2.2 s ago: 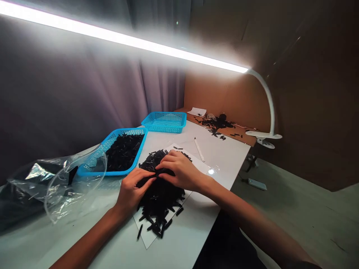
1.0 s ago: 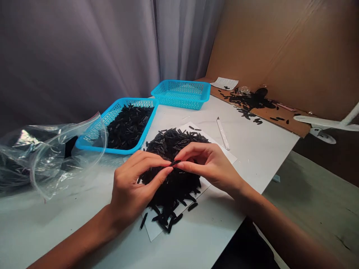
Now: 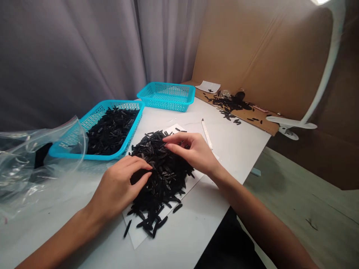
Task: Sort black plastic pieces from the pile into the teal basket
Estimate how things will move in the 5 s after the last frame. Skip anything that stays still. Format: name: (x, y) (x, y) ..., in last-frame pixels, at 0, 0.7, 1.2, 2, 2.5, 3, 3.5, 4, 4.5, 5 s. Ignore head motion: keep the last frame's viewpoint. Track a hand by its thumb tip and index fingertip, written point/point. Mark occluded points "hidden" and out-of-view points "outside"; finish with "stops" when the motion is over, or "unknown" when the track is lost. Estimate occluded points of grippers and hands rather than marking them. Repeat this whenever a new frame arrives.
black plastic piece: (154, 167) (152, 167) (153, 163) (153, 164) (154, 166) (155, 168) (155, 170) (154, 167) (154, 167) (150, 175)
left hand: (150, 171)/(152, 170) (151, 169)/(151, 167) (150, 167)/(149, 166) (148, 165)/(149, 163) (147, 167)/(147, 167) (149, 169)/(148, 171) (151, 171)/(149, 172) (150, 170)/(153, 165) (153, 173)/(155, 172) (153, 174)/(147, 176)
right hand: (167, 145)/(162, 142) (153, 167)/(152, 167) (154, 162)/(158, 162) (153, 163)/(160, 166) (154, 164)/(160, 169) (155, 165)/(161, 173) (151, 174)/(158, 172) (152, 176)/(159, 173) (150, 173)/(156, 176) (148, 178)/(152, 177)

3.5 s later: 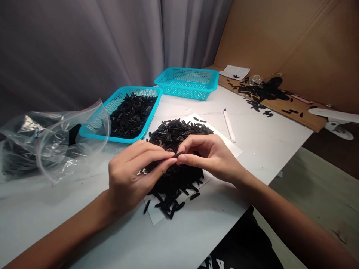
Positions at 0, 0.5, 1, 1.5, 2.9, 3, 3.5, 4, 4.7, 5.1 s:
white craft knife: (229, 126) (229, 126) (229, 126) (229, 126) (226, 128) (227, 123) (238, 129) (240, 181) (223, 196) (209, 207)
black plastic piece: (178, 155) (178, 152) (177, 153) (172, 160) (176, 154) (177, 154) (173, 152) (175, 149) (175, 150) (179, 158)
left hand: (173, 156)/(172, 157) (173, 155)/(177, 150) (175, 159)/(179, 158) (175, 159)/(170, 161) (175, 154)/(176, 153) (175, 154)/(176, 154) (174, 152)/(173, 154) (174, 149)/(172, 152) (173, 151)/(171, 152) (179, 158)/(178, 161)
right hand: (175, 159)/(179, 159) (176, 161)/(182, 159) (175, 158)/(179, 162) (172, 162)/(174, 163) (233, 116)/(225, 120) (233, 115)/(232, 120) (218, 117)/(211, 119) (190, 154)/(188, 148) (188, 161)/(185, 164) (185, 166)/(186, 179)

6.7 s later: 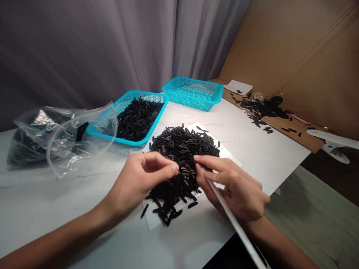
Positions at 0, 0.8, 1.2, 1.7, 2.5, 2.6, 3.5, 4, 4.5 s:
white craft knife: (231, 218) (232, 130) (230, 130) (230, 130) (230, 130) (230, 130) (230, 130) (236, 134) (234, 141)
black plastic piece: (180, 169) (174, 158) (171, 153) (175, 158) (176, 157) (176, 157) (177, 158) (180, 161) (171, 151)
left hand: (177, 162)/(174, 166) (161, 159)/(163, 162) (170, 155)/(168, 154) (176, 157)/(173, 152) (177, 158)/(174, 154) (176, 159)/(173, 155) (177, 160)/(173, 157) (178, 162)/(178, 157) (171, 154)/(170, 146)
right hand: (200, 166)/(203, 180) (239, 136)/(238, 132) (183, 158)/(180, 143) (176, 162)/(173, 160) (178, 158)/(179, 159) (178, 158)/(178, 159) (230, 133)/(231, 133) (240, 142)/(252, 142) (197, 157)/(199, 152)

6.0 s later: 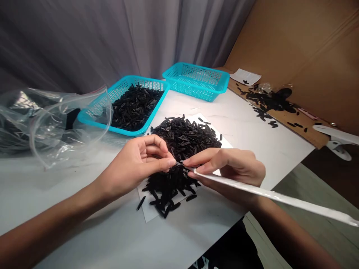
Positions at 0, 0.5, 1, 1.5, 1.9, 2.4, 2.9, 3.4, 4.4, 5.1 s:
black plastic piece: (179, 164) (182, 157) (187, 167) (187, 165) (188, 165) (188, 166) (187, 168) (188, 174) (170, 166) (177, 159)
left hand: (177, 162)/(166, 158) (176, 160)/(165, 156) (170, 174)/(176, 184) (176, 172)/(182, 160) (180, 166)/(182, 168) (184, 168)/(186, 167) (189, 172)/(182, 179) (187, 178)/(181, 180) (165, 165)/(168, 166) (173, 161)/(172, 163)
right hand: (189, 177)/(199, 177) (197, 153)/(194, 151) (185, 171)/(184, 167) (187, 170)/(187, 167) (187, 171)/(188, 168) (185, 172)/(188, 168) (184, 173)/(190, 169) (187, 175)/(193, 173) (241, 131)/(251, 130) (178, 160)/(176, 159)

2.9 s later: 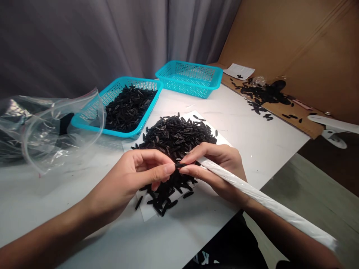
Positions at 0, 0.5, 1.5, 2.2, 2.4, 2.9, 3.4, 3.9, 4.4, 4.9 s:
white craft knife: (263, 200) (258, 196) (241, 121) (243, 125) stops
black plastic piece: (179, 166) (180, 172) (166, 164) (170, 157) (170, 157) (174, 159) (144, 121) hidden hidden hidden
black plastic piece: hidden hidden hidden hidden hidden hidden hidden (167, 158) (172, 157) (174, 159)
left hand: (181, 169)/(175, 177) (179, 175)/(174, 178) (161, 164)/(164, 165) (165, 159)/(165, 162) (166, 160)/(166, 161) (166, 160)/(170, 159) (135, 124)/(136, 122) (168, 160)/(173, 139) (169, 160)/(168, 159) (170, 162)/(170, 162)
right hand: (177, 171)/(183, 166) (180, 173)/(185, 170) (237, 126)/(246, 124) (171, 159)/(169, 157) (173, 160)/(170, 160) (175, 160)/(173, 167) (174, 155)/(167, 158) (170, 160)/(170, 155) (173, 157)/(180, 158) (176, 159)/(178, 161)

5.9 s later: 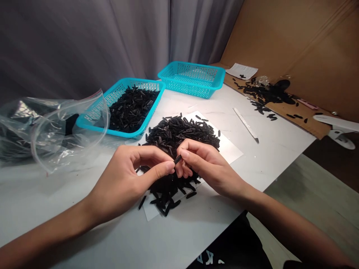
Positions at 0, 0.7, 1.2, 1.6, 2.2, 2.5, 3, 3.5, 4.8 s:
black plastic piece: hidden hidden hidden hidden hidden (196, 137) (194, 141) (196, 149) (208, 163)
left hand: (177, 163)/(179, 173) (133, 124)/(135, 125) (127, 125)/(136, 124) (129, 126)/(130, 113) (196, 142)/(198, 130) (194, 143)/(195, 129) (194, 141)/(195, 138) (194, 149)/(190, 148) (203, 162)/(202, 161)
right hand: (177, 151)/(182, 165) (173, 160)/(171, 152) (179, 160)/(175, 161) (194, 146)/(185, 154) (196, 139)/(195, 136) (200, 137)/(195, 138) (196, 141)/(192, 141) (201, 151)/(197, 150) (216, 163)/(212, 171)

